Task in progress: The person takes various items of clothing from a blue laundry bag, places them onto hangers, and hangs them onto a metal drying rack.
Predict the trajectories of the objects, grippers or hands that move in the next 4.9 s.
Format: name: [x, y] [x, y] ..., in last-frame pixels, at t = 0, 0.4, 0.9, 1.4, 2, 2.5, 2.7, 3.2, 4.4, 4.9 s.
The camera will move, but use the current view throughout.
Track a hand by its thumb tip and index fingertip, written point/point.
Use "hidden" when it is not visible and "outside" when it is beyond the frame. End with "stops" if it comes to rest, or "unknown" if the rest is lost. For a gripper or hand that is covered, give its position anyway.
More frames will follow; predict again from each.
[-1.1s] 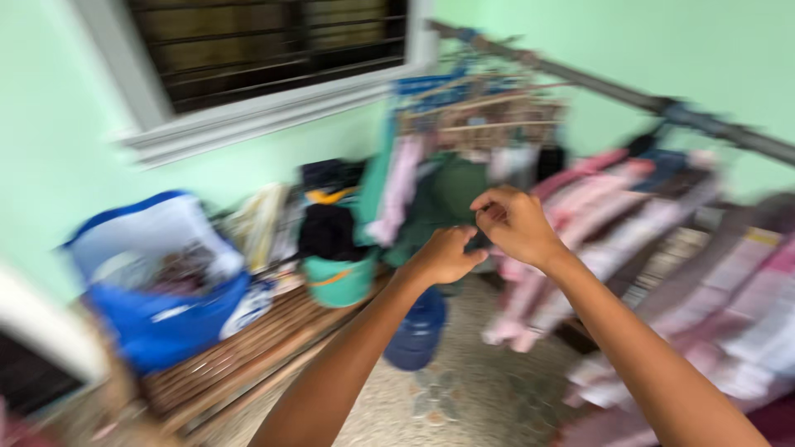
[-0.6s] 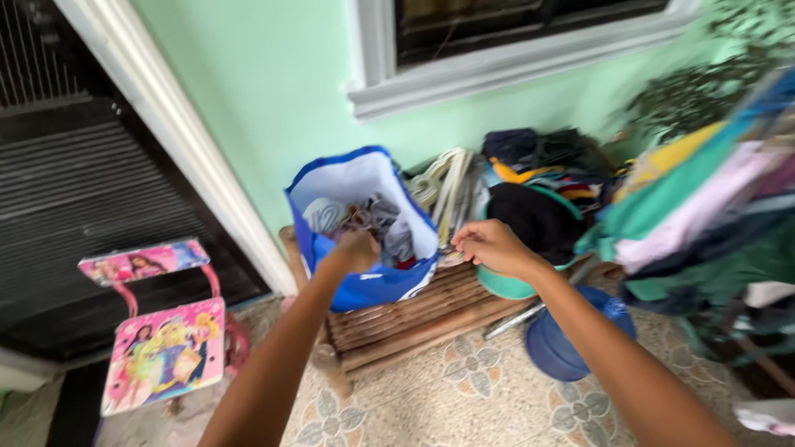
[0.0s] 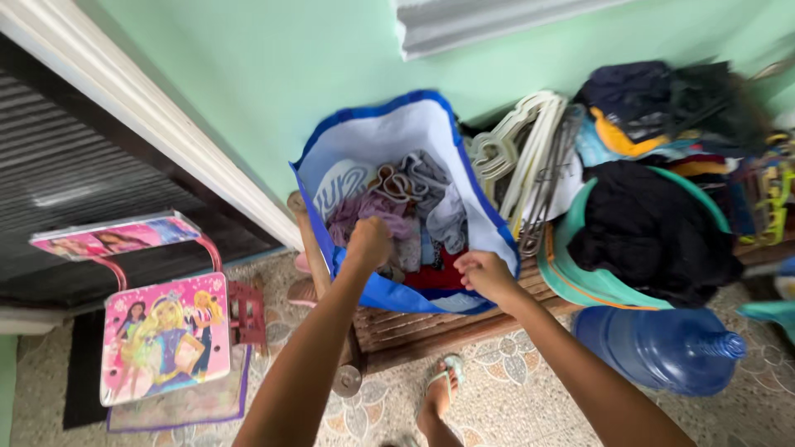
pale pink patterned baby garment: [407, 252] [417, 246] [413, 237] [412, 181] [447, 165] [685, 175] outside outside outside outside
left hand: [383, 238]/[386, 237] [425, 265]/[417, 252] [402, 226]/[398, 226] [388, 171]/[395, 171] [471, 97]/[476, 115] outside outside outside outside outside
right hand: [467, 268]/[456, 265] [452, 271]/[446, 266] [433, 263]/[447, 242] [456, 156]/[453, 155] [479, 120]/[514, 85] outside outside outside outside outside

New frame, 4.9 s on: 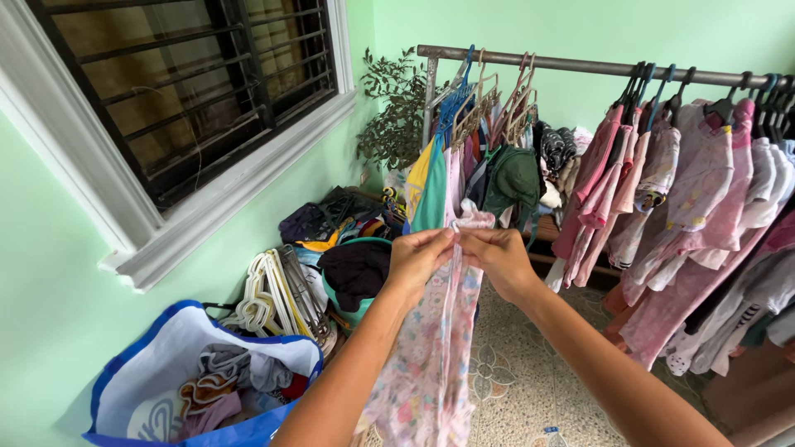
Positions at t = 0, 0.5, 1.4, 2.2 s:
pale pink patterned baby garment: [431, 341] [433, 320] [406, 300] [400, 317]
left hand: [447, 233]/[453, 234] [400, 229]/[404, 235] [323, 187]/[345, 191] [381, 269]/[390, 273]
right hand: [462, 239]/[453, 236] [477, 236]/[477, 232] [477, 273]/[460, 274] [375, 228]/[362, 223]

